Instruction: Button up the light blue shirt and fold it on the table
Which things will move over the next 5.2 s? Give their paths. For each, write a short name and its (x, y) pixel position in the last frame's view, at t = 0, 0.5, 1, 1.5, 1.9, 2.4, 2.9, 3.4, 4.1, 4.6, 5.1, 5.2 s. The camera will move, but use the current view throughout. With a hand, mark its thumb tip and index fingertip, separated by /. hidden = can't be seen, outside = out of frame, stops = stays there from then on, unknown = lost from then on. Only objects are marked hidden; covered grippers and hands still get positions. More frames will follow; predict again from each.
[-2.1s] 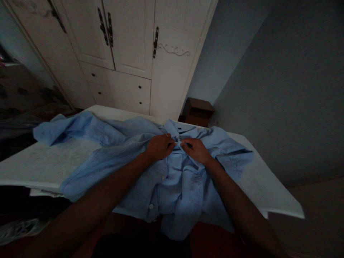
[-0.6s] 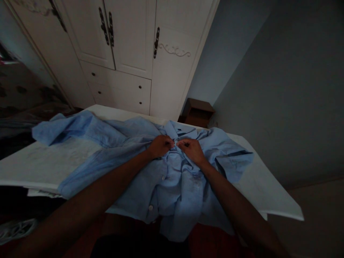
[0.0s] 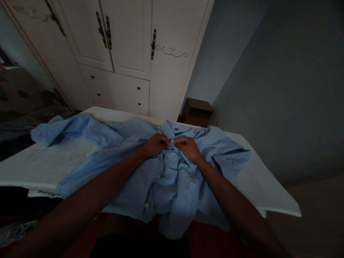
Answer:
left hand: (170, 145)/(171, 147) (170, 145)/(171, 146) (172, 144)/(171, 144) (169, 137)/(168, 142) (173, 148)/(171, 138) (174, 145)/(168, 145) (173, 145)/(172, 141) (171, 142)/(173, 140) (173, 141)/(173, 140) (174, 144)/(172, 143) (172, 142)/(173, 141) (171, 141)/(172, 140)
right hand: (174, 142)/(175, 148) (174, 143)/(174, 146) (175, 141)/(175, 145) (184, 139)/(186, 143) (179, 147)/(190, 152) (171, 144)/(175, 147) (177, 143)/(174, 144) (177, 141)/(177, 142) (174, 140)/(175, 142) stops

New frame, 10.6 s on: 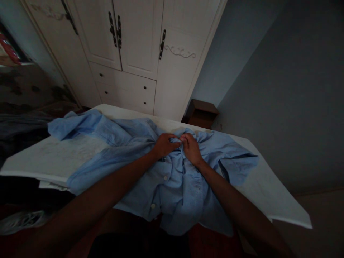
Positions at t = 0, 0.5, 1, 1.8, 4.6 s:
left hand: (180, 143)/(179, 140) (180, 143)/(179, 141) (180, 144)/(179, 145) (180, 148)/(178, 148) (162, 125)/(158, 112)
right hand: (182, 136)/(180, 141) (182, 138)/(179, 141) (180, 138)/(178, 142) (180, 147)/(179, 145) (207, 129)/(205, 136)

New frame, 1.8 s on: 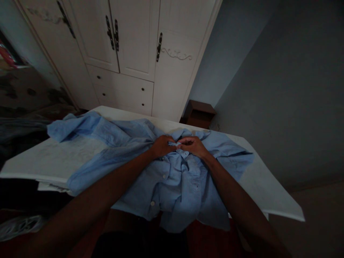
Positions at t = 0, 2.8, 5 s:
light blue shirt: (172, 171) (166, 172) (64, 65)
left hand: (178, 147)/(177, 148) (160, 125)/(155, 113) unknown
right hand: (178, 146)/(177, 144) (204, 128)/(202, 135) (198, 161)/(195, 159)

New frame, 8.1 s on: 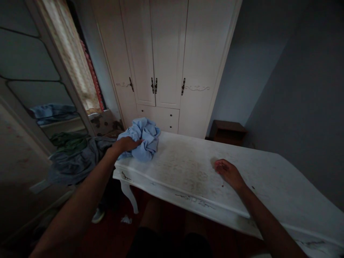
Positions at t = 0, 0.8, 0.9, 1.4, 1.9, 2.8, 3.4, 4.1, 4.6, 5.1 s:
left hand: (143, 138)/(133, 139) (195, 166)/(196, 170) (195, 168)/(196, 171) (195, 165)/(193, 169) (192, 161)/(194, 166) (181, 162)/(183, 166) (182, 164)/(183, 167) (186, 162)/(188, 162) (169, 164)/(171, 164) (115, 148)/(113, 145)
right hand: (216, 167)/(215, 166) (218, 162)/(219, 162) (220, 160)/(221, 161) (226, 157)/(225, 162) (225, 158)/(222, 156) (228, 171)/(223, 169) (223, 166)/(220, 164) (223, 158)/(219, 168) (221, 158)/(219, 168) (218, 160)/(218, 171)

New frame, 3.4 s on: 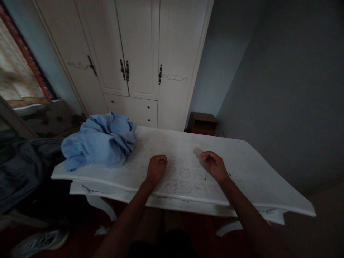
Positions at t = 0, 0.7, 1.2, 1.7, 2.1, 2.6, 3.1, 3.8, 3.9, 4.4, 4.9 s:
light blue shirt: (101, 141) (101, 141) (101, 141) (101, 141) (103, 141) (112, 150) (160, 167) (158, 172) (154, 172) (175, 174) (181, 175)
left hand: (163, 164)/(165, 167) (168, 160)/(170, 161) (148, 167)/(150, 167) (57, 158)/(54, 153) (94, 141)/(76, 132) (111, 141)/(117, 135) (211, 173)/(211, 151) (138, 166)/(125, 154) (138, 175)/(121, 158) (124, 193)/(121, 178) (182, 163)/(188, 140)
right hand: (205, 159)/(202, 158) (205, 152)/(201, 162) (204, 152)/(201, 162) (201, 154)/(201, 164) (201, 154)/(200, 164) (197, 155)/(199, 165) unknown

